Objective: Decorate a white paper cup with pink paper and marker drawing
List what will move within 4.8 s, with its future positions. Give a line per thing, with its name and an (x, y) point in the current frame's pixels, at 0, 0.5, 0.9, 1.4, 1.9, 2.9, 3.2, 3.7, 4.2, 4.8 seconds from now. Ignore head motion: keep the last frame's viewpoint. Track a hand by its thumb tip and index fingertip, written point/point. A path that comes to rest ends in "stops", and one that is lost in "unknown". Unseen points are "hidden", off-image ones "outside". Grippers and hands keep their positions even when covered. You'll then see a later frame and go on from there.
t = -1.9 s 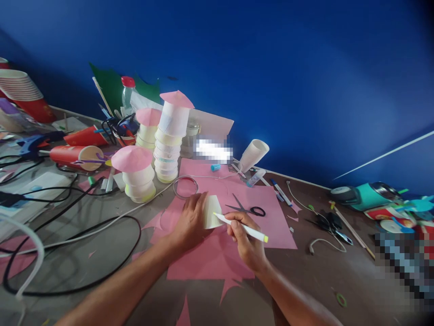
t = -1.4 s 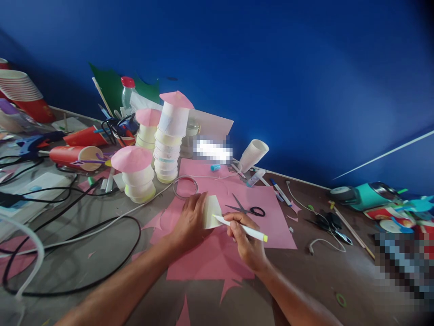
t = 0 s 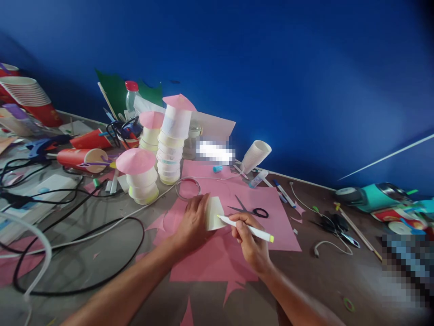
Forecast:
white paper cup: (214, 214) (215, 213) (215, 213) (226, 207) (225, 205) (211, 206) (216, 210) (225, 207) (220, 211) (218, 212)
white marker with yellow end: (246, 228) (251, 212) (240, 213) (246, 212) (243, 212) (252, 210) (246, 207) (250, 205) (246, 204) (256, 224)
left hand: (217, 223)/(211, 195) (216, 224)/(209, 193) (214, 223)/(205, 191) (208, 219)/(205, 190) (218, 221)/(214, 194) (200, 218)/(208, 196) (210, 220)/(219, 202) (217, 225)/(216, 195) (216, 228)/(210, 193) (216, 226)/(213, 196)
right hand: (238, 220)/(230, 221) (243, 210)/(242, 199) (224, 219)/(232, 199) (221, 222)/(241, 198) (219, 222)/(236, 199) (234, 220)/(247, 199) (232, 218)/(242, 195) (231, 214)/(246, 192) (228, 217)/(243, 192) (253, 228)/(247, 209)

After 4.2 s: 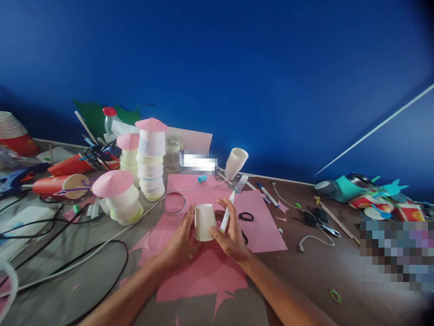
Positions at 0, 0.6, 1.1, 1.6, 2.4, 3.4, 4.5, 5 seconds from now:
white marker with yellow end: (228, 212) (234, 230) (229, 239) (231, 233) (230, 235) (226, 222) (225, 220) (225, 219)
right hand: (212, 227)/(224, 201) (231, 234)/(225, 216) (222, 236)/(215, 229) (223, 229)/(217, 225) (223, 232)/(216, 224) (217, 228)/(216, 211) (221, 224)/(213, 210) (222, 224)/(214, 211)

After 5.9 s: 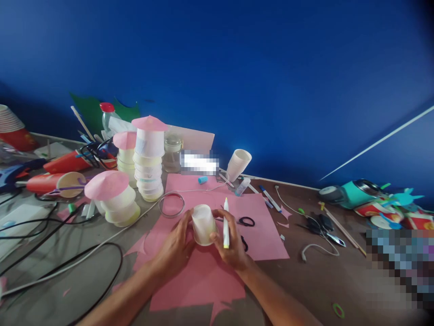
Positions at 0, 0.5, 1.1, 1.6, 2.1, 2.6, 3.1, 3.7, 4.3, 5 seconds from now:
white marker with yellow end: (226, 224) (225, 225) (224, 226) (221, 226) (219, 220) (209, 223) stops
left hand: (195, 235)/(191, 207) (199, 238)/(197, 210) (195, 232)/(187, 202) (194, 234)/(194, 211) (195, 238)/(198, 217) stops
right hand: (214, 230)/(219, 212) (203, 236)/(218, 211) (210, 235)/(216, 214) (213, 232)/(215, 215) (220, 230)/(211, 211) (219, 229)/(208, 212) (225, 223)/(216, 209) (212, 196)/(204, 191) (207, 187)/(201, 183) (209, 203)/(202, 203)

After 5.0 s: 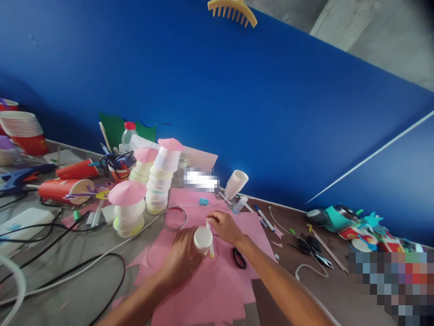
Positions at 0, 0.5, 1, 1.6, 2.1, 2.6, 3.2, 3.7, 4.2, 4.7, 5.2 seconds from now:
white paper cup: (203, 239) (196, 234) (192, 233) (192, 235) (189, 232) (193, 236) (192, 231) (195, 200) (183, 198) stops
white marker with yellow end: (210, 239) (210, 239) (210, 239) (209, 236) (209, 223) (216, 206) (202, 218) (208, 185) (199, 185) (221, 233) (220, 247)
metal ring: (174, 218) (174, 218) (174, 218) (174, 218) (174, 218) (174, 218) (174, 218) (175, 218) (185, 230) (190, 234) (189, 229)
left hand: (198, 253)/(201, 231) (195, 245)/(193, 226) (192, 240)/(188, 216) (192, 241)/(192, 219) (189, 236)/(186, 216) (194, 240)/(195, 225) (192, 238)/(185, 217) (182, 236)/(187, 221) (192, 249)/(199, 242) (192, 248)/(199, 244) (188, 242)/(199, 237)
right hand: (210, 218)/(204, 218) (214, 218)/(207, 217) (222, 261)/(217, 239) (211, 243)/(212, 226) (212, 230)/(208, 214) (217, 214)/(211, 203) (195, 238)/(195, 219) (197, 197)/(201, 187) (192, 197)/(193, 185) (218, 247)/(214, 236) (217, 274)/(210, 257)

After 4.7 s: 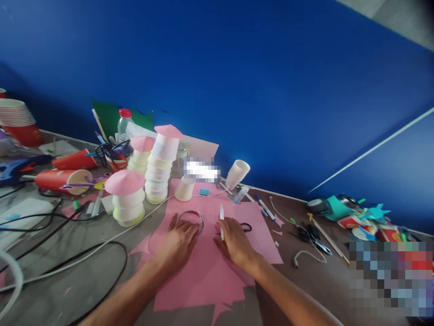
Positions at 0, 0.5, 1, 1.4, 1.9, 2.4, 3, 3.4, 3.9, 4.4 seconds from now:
white marker with yellow end: (222, 222) (221, 235) (229, 222) (213, 233) (224, 218) (208, 240) (197, 216) (230, 208) (221, 223) (245, 219)
metal ring: (191, 223) (190, 219) (191, 223) (192, 215) (196, 215) (201, 219) (203, 221) (204, 223) (202, 226) hidden
black-handled scissors: (241, 228) (241, 228) (228, 252) (222, 272) (229, 245) (232, 274) (219, 240) (218, 233) (218, 228) (239, 224)
pink paper sheet: (220, 225) (219, 228) (217, 228) (208, 231) (207, 229) (204, 238) (203, 236) (201, 240) stops
left hand: (193, 236)/(200, 232) (189, 231)/(200, 226) (194, 237)/(202, 234) (188, 228)/(202, 222) (189, 230)/(204, 225) (195, 235)/(210, 229) (196, 237)/(211, 232) (195, 237)/(211, 232) (196, 238)/(206, 240) unknown
right hand: (218, 235)/(214, 225) (218, 261)/(211, 245) (225, 233)/(223, 222) (214, 253)/(207, 235) (226, 227)/(215, 220) (208, 256)/(201, 240) (199, 231)/(191, 220) (226, 220)/(222, 213) (217, 231)/(216, 222) (244, 224)/(240, 217)

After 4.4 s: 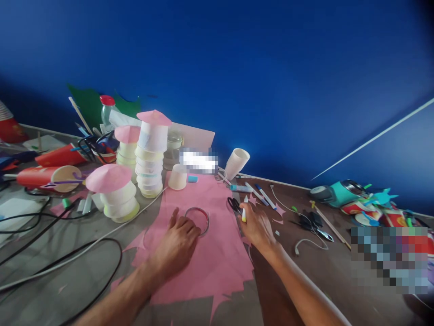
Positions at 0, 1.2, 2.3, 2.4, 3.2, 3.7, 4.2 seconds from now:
white marker with yellow end: (244, 209) (188, 220) (194, 216) (194, 216) (191, 219) stops
right hand: (243, 215)/(239, 208) (180, 248)/(181, 223) (185, 244)/(186, 217) (186, 245)/(187, 217) (186, 251)/(183, 223) stops

